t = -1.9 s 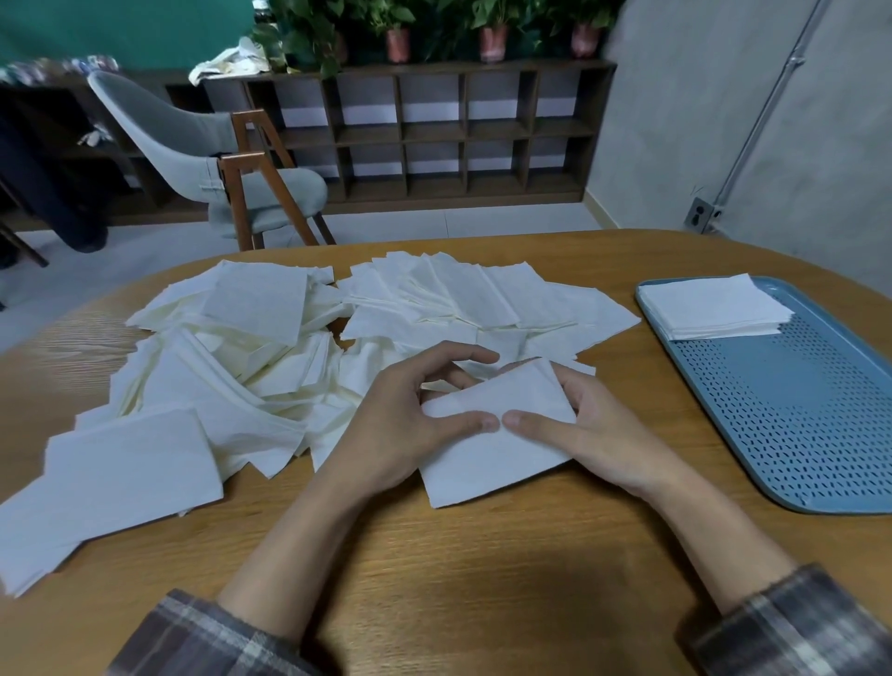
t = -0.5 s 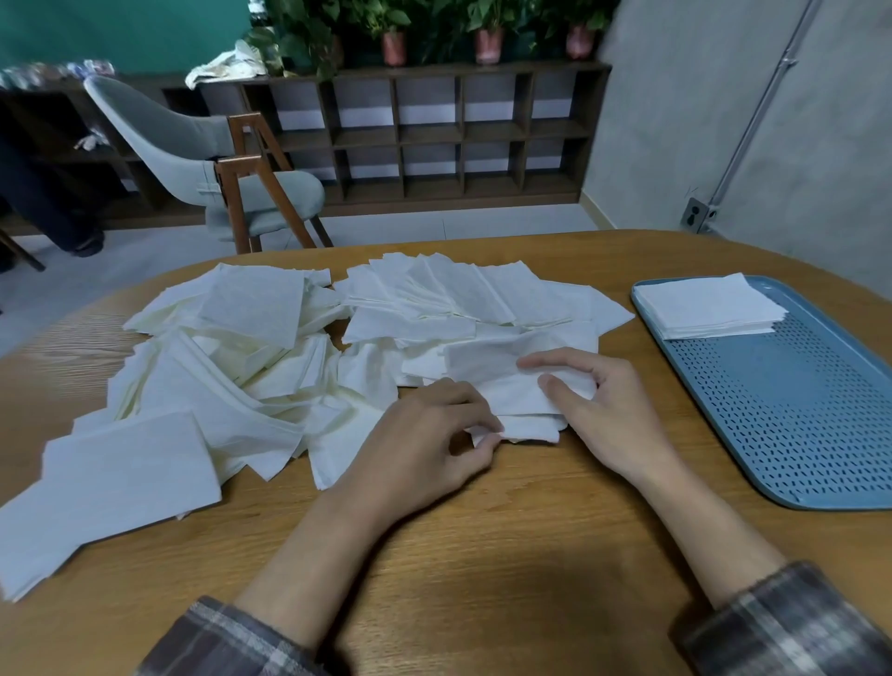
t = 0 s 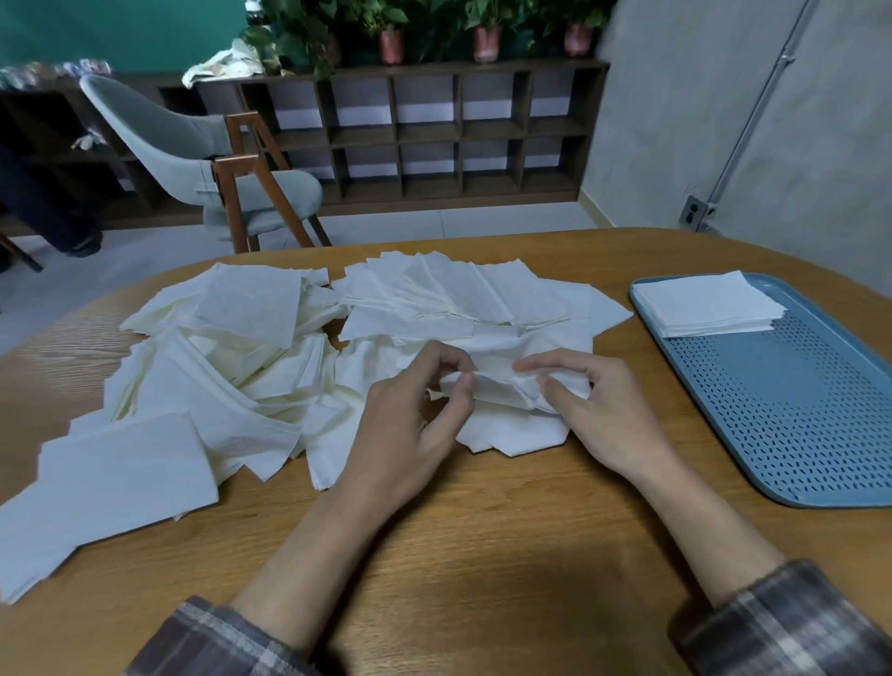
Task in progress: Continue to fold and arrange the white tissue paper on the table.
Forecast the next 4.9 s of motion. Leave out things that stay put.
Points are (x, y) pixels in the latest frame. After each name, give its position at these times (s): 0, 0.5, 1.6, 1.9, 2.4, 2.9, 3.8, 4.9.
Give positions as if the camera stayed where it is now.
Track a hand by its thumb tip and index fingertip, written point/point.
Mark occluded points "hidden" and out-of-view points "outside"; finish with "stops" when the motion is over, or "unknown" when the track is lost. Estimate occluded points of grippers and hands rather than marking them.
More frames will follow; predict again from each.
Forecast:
stack of white tissues: (527, 368) (552, 404) (495, 421) (500, 405) (513, 386) (500, 379) (541, 414) (505, 390)
white folded tissue 1: (491, 390) (491, 413) (493, 414) (500, 401) hidden hidden hidden hidden
white folded tissue 2: hidden hidden hidden hidden (524, 443) (542, 439) (478, 380) (505, 388)
left hand: (467, 376)/(468, 381) (471, 370)/(477, 365) (470, 382)/(463, 345) (468, 374)/(464, 353) (490, 406)/(490, 382) (531, 438)/(528, 435) (419, 339)/(428, 345) (482, 389)/(483, 372)
right hand: (541, 377)/(515, 368) (506, 388)/(500, 402) (503, 401)/(504, 328) (519, 395)/(527, 306) (532, 384)/(509, 368) (531, 383)/(506, 368) (528, 375)/(508, 379) (529, 382)/(517, 351)

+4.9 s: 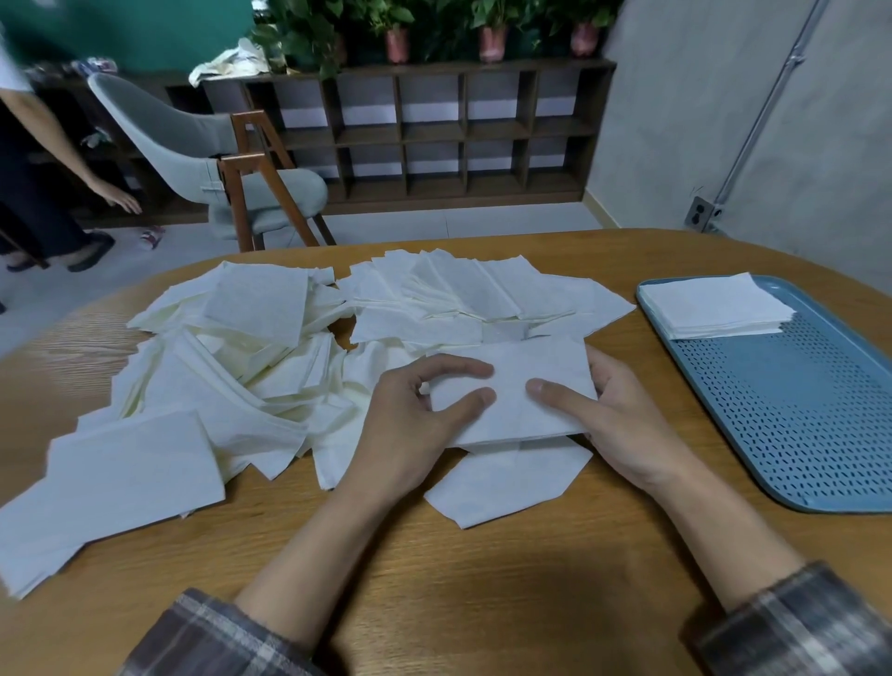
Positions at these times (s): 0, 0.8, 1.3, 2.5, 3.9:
stack of white tissues: (513, 392) (507, 390) (510, 386) (504, 408) (518, 363)
white folded tissue 3: (507, 479) (507, 479) (537, 465) (501, 402) hidden
left hand: (489, 390)/(491, 373) (481, 384)/(466, 334) (532, 499)/(525, 471) (477, 377)/(475, 367) (518, 434)/(508, 438)
right hand: (536, 383)/(525, 352) (530, 388)/(520, 361) (538, 387)/(515, 370) (520, 389)/(531, 314) (548, 375)/(520, 352)

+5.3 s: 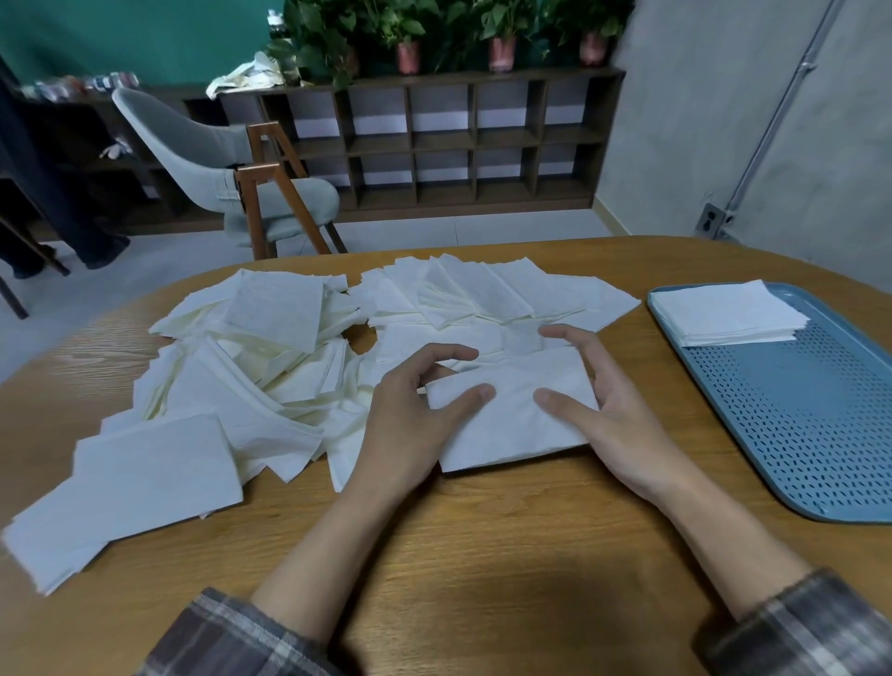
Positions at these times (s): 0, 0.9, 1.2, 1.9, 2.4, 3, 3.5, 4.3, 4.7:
stack of white tissues: (511, 410) (546, 363) (560, 351) (548, 358) (542, 362) (545, 360) (542, 357) (547, 367) (593, 372)
white folded tissue 5: hidden hidden (517, 395) (527, 423) (526, 446) (508, 394) (512, 392) (507, 411) (510, 379)
left hand: (489, 382)/(476, 355) (495, 428)/(498, 410) (490, 411)/(496, 380) (526, 445)/(506, 438) (514, 444)/(515, 440) (491, 384)/(499, 395) (492, 380)/(498, 387) (497, 379)/(502, 369) (507, 403)/(499, 382)
right hand: (536, 391)/(540, 332) (570, 368)/(561, 335) (585, 361)/(574, 325) (573, 366)/(559, 333) (568, 372)/(552, 339) (571, 374)/(547, 350) (558, 376)/(537, 367) (520, 396)/(521, 386) (569, 351)/(563, 358)

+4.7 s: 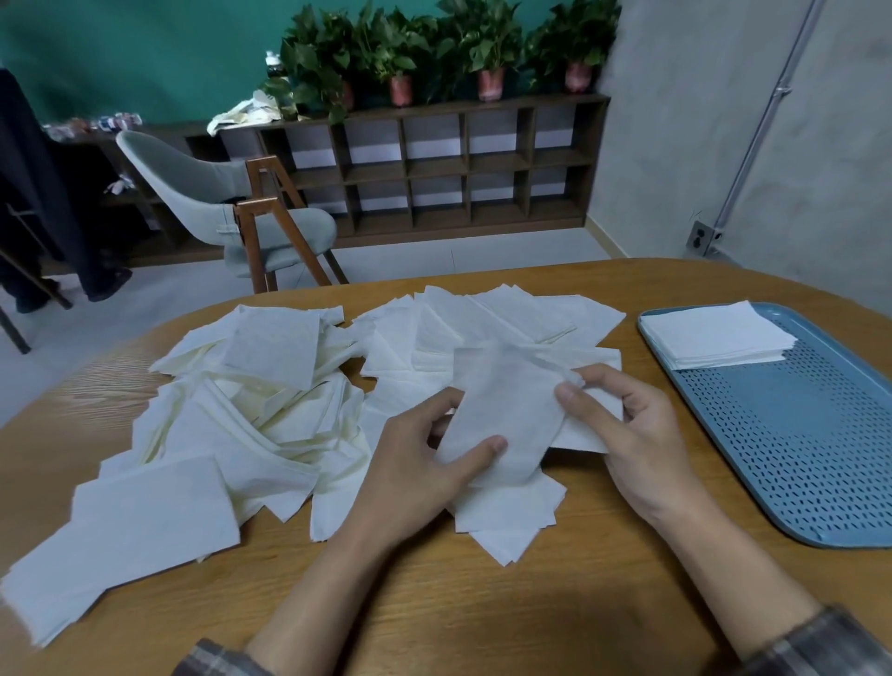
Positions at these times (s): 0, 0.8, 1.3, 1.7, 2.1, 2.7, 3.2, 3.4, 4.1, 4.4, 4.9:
stack of white tissues: (583, 404) (506, 432) (514, 424) (505, 425) (525, 409) (524, 409) (527, 404) (532, 402) (540, 410) (570, 412) (550, 438)
white folded tissue 6: (507, 505) (507, 505) (507, 505) (507, 505) (507, 505) (518, 494) (496, 454) (487, 434) (481, 431) (494, 416) (492, 403)
left hand: (499, 436)/(491, 416) (474, 420)/(469, 387) (469, 401)/(459, 370) (458, 403)/(460, 362) (506, 467)/(494, 431) (531, 509)/(523, 484) (486, 422)/(490, 429) (469, 405)/(471, 409) (505, 432)/(487, 387) (492, 431)/(480, 397) (449, 394)/(450, 392)
right hand: (558, 384)/(553, 390) (537, 417)/(518, 386) (535, 415)/(542, 350) (535, 425)/(521, 380) (548, 412)/(533, 382) (550, 415)/(533, 391) (559, 407)/(530, 388) (558, 406)/(531, 389) (524, 425)/(526, 427) (541, 407)/(543, 410) (549, 397)/(537, 398)

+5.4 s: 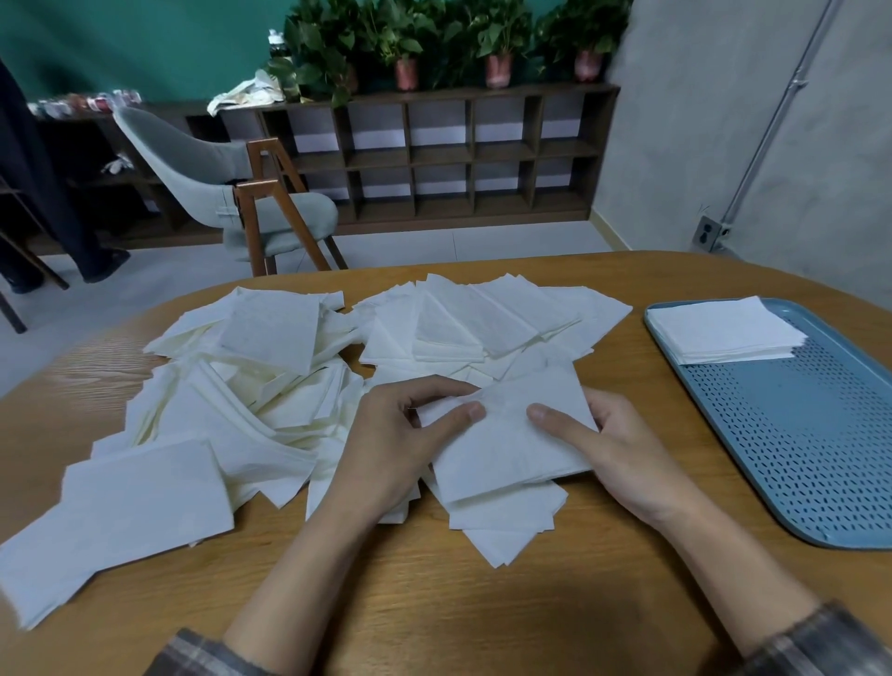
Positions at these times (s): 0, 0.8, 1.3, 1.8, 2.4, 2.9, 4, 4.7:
stack of white tissues: (510, 435) (521, 416) (529, 400) (529, 399) (542, 393) (556, 399) (555, 434) (518, 418)
white folded tissue 7: (505, 509) (505, 509) (505, 509) (525, 498) (489, 423) (491, 420) (498, 407) (518, 415)
left hand: (476, 407)/(478, 396) (488, 396)/(476, 350) (523, 473)/(511, 424) (525, 512)/(525, 498) (482, 398)/(492, 397) (513, 428)/(488, 373) (473, 396)/(472, 402) (476, 409)/(483, 402)
right hand: (538, 406)/(515, 404) (551, 384)/(572, 327) (550, 406)/(537, 383) (554, 406)/(539, 384) (553, 405)/(535, 386) (532, 414)/(532, 414) (537, 408)/(522, 388) (541, 401)/(538, 357)

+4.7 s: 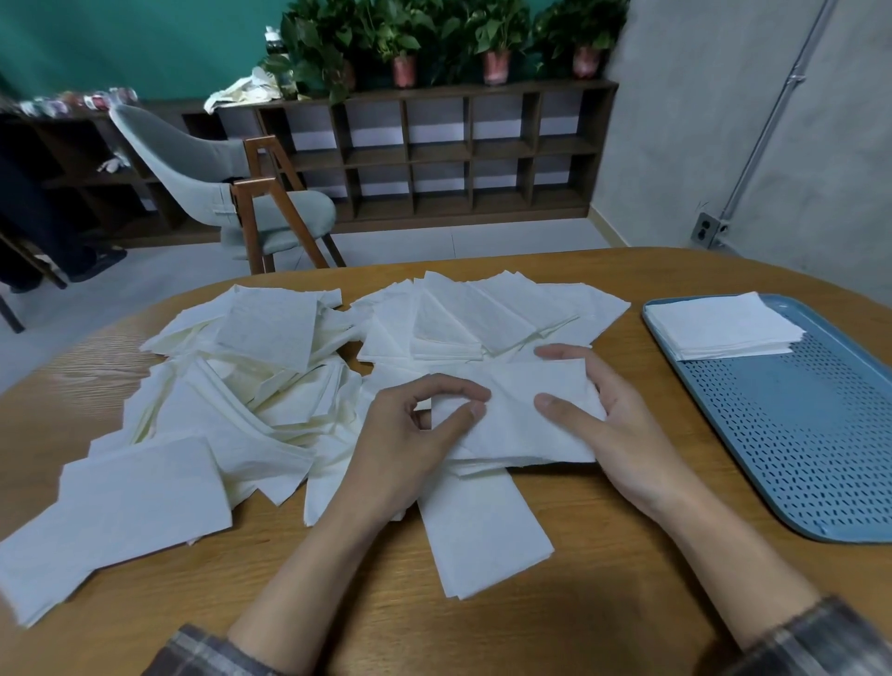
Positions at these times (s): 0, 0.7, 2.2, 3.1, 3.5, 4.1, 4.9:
stack of white tissues: (516, 414) (515, 417) (519, 423) (516, 426) (518, 416) (512, 416) (539, 400)
left hand: (474, 405)/(480, 399) (480, 411)/(484, 403) (502, 425)/(496, 433) (485, 437)/(490, 424) (475, 435)/(481, 435) (453, 363)/(482, 368) (487, 479)/(502, 448)
right hand: (539, 397)/(536, 353) (538, 406)/(517, 380) (545, 408)/(525, 390) (539, 412)/(522, 395) (548, 403)/(533, 376) (539, 415)/(522, 380) (564, 401)/(546, 377)

